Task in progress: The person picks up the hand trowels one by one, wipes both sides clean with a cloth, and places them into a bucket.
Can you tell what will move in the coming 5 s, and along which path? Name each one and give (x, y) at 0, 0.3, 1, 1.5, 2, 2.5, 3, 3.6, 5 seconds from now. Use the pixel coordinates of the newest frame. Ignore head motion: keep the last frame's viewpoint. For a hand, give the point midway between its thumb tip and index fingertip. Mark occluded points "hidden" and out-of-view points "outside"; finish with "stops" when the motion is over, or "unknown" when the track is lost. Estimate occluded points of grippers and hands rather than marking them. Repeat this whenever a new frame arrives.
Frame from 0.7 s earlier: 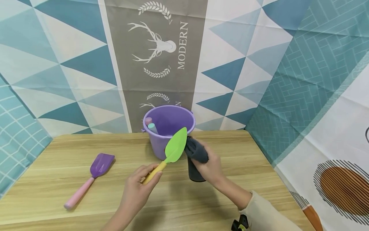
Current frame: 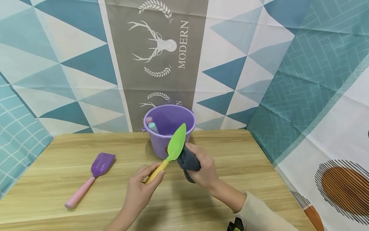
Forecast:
dark gray cloth: (189, 161) (192, 161) (188, 164) (198, 151) (196, 151) (185, 162) (198, 143) (189, 157) (199, 143)
right hand: (181, 154) (185, 154) (181, 158) (193, 145) (189, 143) (178, 156) (194, 137) (183, 148) (194, 134)

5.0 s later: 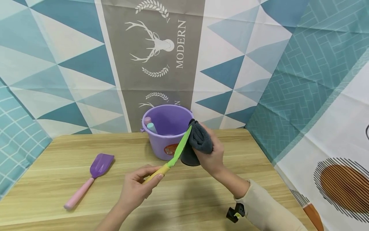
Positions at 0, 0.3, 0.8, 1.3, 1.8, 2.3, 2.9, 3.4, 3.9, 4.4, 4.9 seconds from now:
green trowel with yellow handle: (172, 160) (172, 161) (170, 159) (166, 154) (160, 146) (158, 144) (156, 140) (156, 137) (156, 135) (156, 133) (157, 132)
dark gray cloth: (197, 142) (193, 147) (185, 158) (182, 164) (181, 165) (183, 169) (186, 171) stops
left hand: (158, 173) (157, 174) (156, 171) (154, 166) (145, 160) (144, 159) (141, 152) (139, 146) (140, 145) (139, 140) (141, 136)
right hand: (192, 134) (186, 138) (176, 150) (172, 159) (175, 161) (176, 164) (178, 167) (178, 169) stops

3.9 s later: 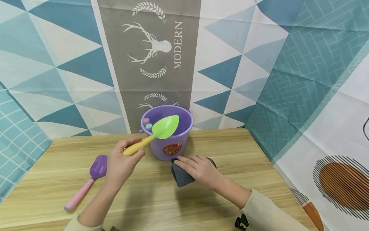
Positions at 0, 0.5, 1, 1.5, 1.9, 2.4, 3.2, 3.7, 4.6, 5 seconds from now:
green trowel with yellow handle: (154, 135) (154, 133) (155, 132) (153, 131) (152, 130) (156, 127) (158, 127) stops
left hand: (138, 145) (137, 140) (139, 136) (140, 131) (143, 126) (149, 124) (155, 124) stops

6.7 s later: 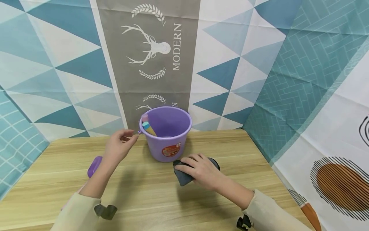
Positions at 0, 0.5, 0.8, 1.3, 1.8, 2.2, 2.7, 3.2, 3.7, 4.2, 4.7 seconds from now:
left hand: (131, 135) (112, 150) (101, 159) (86, 174) (73, 185) (68, 192) (70, 197) unknown

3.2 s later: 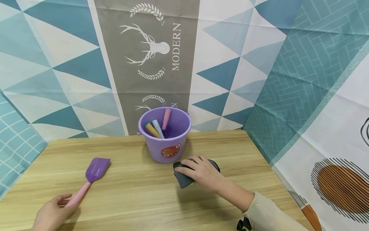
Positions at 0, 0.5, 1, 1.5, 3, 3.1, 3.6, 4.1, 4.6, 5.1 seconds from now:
purple shovel with pink handle: (88, 181) (89, 181) (89, 182) (90, 182) (116, 182) (118, 181) (128, 184) (138, 184) (146, 179) (148, 175)
dark gray cloth: (187, 174) (188, 174) (188, 174) (188, 173) (184, 172) (184, 172) (179, 172) (173, 174) (171, 175) (181, 168)
right hand: (178, 175) (179, 175) (179, 175) (179, 174) (174, 172) (173, 172) (168, 171) (161, 175) (157, 173) (167, 169)

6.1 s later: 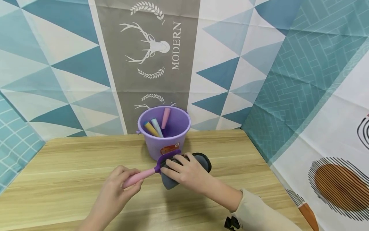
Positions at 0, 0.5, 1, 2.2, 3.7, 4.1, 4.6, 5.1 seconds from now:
purple shovel with pink handle: (155, 170) (149, 169) (153, 167) (153, 170) (151, 170) (149, 167) (152, 164) (162, 166)
dark gray cloth: (178, 172) (189, 165) (180, 172) (187, 166) (195, 158) (195, 156) (189, 155) (186, 152)
left hand: (135, 180) (130, 181) (134, 178) (133, 181) (131, 181) (129, 179) (133, 175) (145, 179)
right hand: (161, 172) (174, 165) (165, 170) (173, 164) (188, 156) (188, 154) (183, 151) (181, 148)

